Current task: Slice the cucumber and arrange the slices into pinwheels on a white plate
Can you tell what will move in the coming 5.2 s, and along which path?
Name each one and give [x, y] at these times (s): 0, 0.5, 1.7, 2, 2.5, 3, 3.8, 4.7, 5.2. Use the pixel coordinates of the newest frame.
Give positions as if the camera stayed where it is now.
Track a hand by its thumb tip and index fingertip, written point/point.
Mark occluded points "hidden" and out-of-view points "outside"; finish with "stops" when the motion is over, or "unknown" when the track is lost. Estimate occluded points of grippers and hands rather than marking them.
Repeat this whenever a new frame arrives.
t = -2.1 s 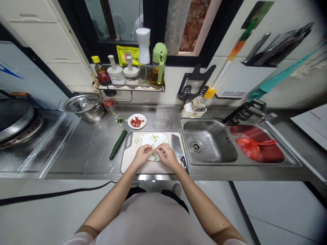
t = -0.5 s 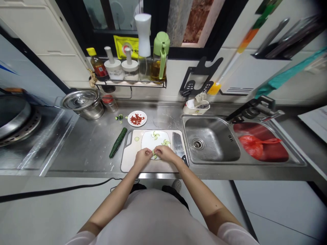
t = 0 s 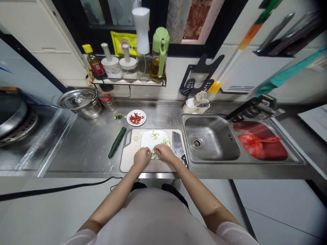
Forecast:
left hand: [150, 152]/[150, 153] [151, 154]/[151, 152] [153, 153]/[153, 153] [147, 147]/[147, 149] [135, 143]/[135, 143] [147, 146]/[148, 146] [161, 147]/[165, 144] [141, 143]/[142, 140] [136, 139]/[134, 136]
right hand: [156, 150]/[155, 152] [156, 150]/[156, 152] [156, 151]/[157, 153] [159, 149]/[158, 149] [170, 149]/[168, 149] [167, 148]/[165, 143] [169, 146]/[165, 142] [179, 146]/[176, 142] [180, 150]/[177, 147]

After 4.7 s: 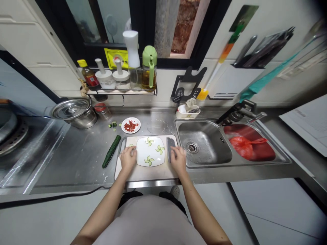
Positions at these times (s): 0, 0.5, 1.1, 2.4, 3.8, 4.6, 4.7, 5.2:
thin cucumber slice: [131, 146] [131, 146] hidden [146, 149] [145, 155] [140, 148] stops
left hand: [135, 151]/[136, 147] [130, 146]/[128, 143] unknown
right hand: [173, 151]/[170, 148] [174, 155]/[171, 152] [169, 154]/[167, 152] [148, 149]/[149, 151] [147, 156]/[148, 159] [142, 150]/[142, 152] [142, 150]/[142, 151] [141, 148]/[141, 148]

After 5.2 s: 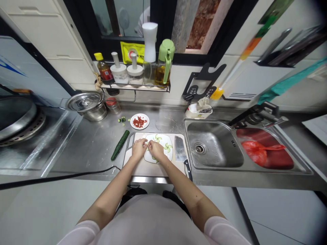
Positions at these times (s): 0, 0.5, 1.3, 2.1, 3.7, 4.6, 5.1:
long green cucumber: [120, 145] [120, 145] [120, 145] [120, 145] [122, 155] [119, 167] [119, 167]
black-handled kitchen knife: [181, 152] [181, 152] [181, 152] [181, 152] [181, 152] [140, 155] [138, 157]
left hand: [145, 145]/[147, 141] [146, 145]/[146, 140] [145, 144]/[146, 140] [142, 141]/[144, 139] [127, 148]/[130, 141] [133, 160]/[135, 154] [133, 159]/[135, 154]
right hand: [150, 145]/[149, 145] [150, 145]/[149, 143] [150, 145]/[149, 143] [157, 144]/[156, 143] [182, 156]/[182, 155] [147, 165]/[146, 163] [146, 167]/[144, 164]

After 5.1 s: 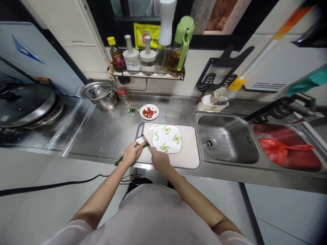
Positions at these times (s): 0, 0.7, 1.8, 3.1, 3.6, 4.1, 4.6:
long green cucumber: [130, 154] [130, 154] [130, 153] [130, 133] [130, 129] stops
left hand: [142, 148]/[145, 143] [142, 148]/[144, 144] [142, 147]/[144, 143] [135, 126]/[135, 123] [136, 120]/[136, 117] [145, 135]/[145, 135] [144, 145]/[143, 143]

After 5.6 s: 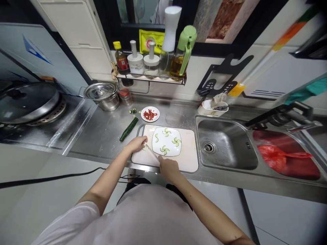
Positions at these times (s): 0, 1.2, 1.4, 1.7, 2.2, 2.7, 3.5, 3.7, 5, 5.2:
black-handled kitchen knife: [153, 152] [150, 152] [152, 154] [153, 155] [152, 155] [151, 154] [153, 156] [155, 158] [189, 146] [190, 146]
right hand: [164, 164]/[160, 160] [162, 165]/[157, 160] [163, 167]/[159, 161] [163, 166]/[160, 162] [163, 165]/[159, 162] [162, 165]/[158, 160] [165, 168]/[160, 163] [167, 171]/[163, 166] [191, 150]/[196, 149] [191, 150]/[195, 150]

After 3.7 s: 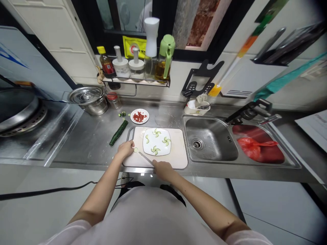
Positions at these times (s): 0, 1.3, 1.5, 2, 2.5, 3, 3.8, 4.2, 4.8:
black-handled kitchen knife: [147, 159] [178, 144] stops
thin cucumber slice: [136, 150] [137, 149] [137, 149] [153, 143] [153, 145] [153, 145] [153, 147] [151, 148] [148, 139]
left hand: [132, 149]/[133, 147] [135, 150]/[134, 150] [136, 149]/[136, 149] [153, 146]/[150, 140] [153, 142]/[152, 141] [154, 145]/[152, 139] [153, 146]/[153, 141] [152, 148]/[149, 146] [146, 140]/[146, 140]
right hand: [159, 170]/[155, 166] [180, 147]/[185, 146] [180, 147]/[184, 147] [156, 144]/[155, 143] [156, 143]/[155, 145] [155, 146]/[155, 147] [155, 146]/[154, 148] [153, 148]/[153, 147] [151, 138]/[149, 139]

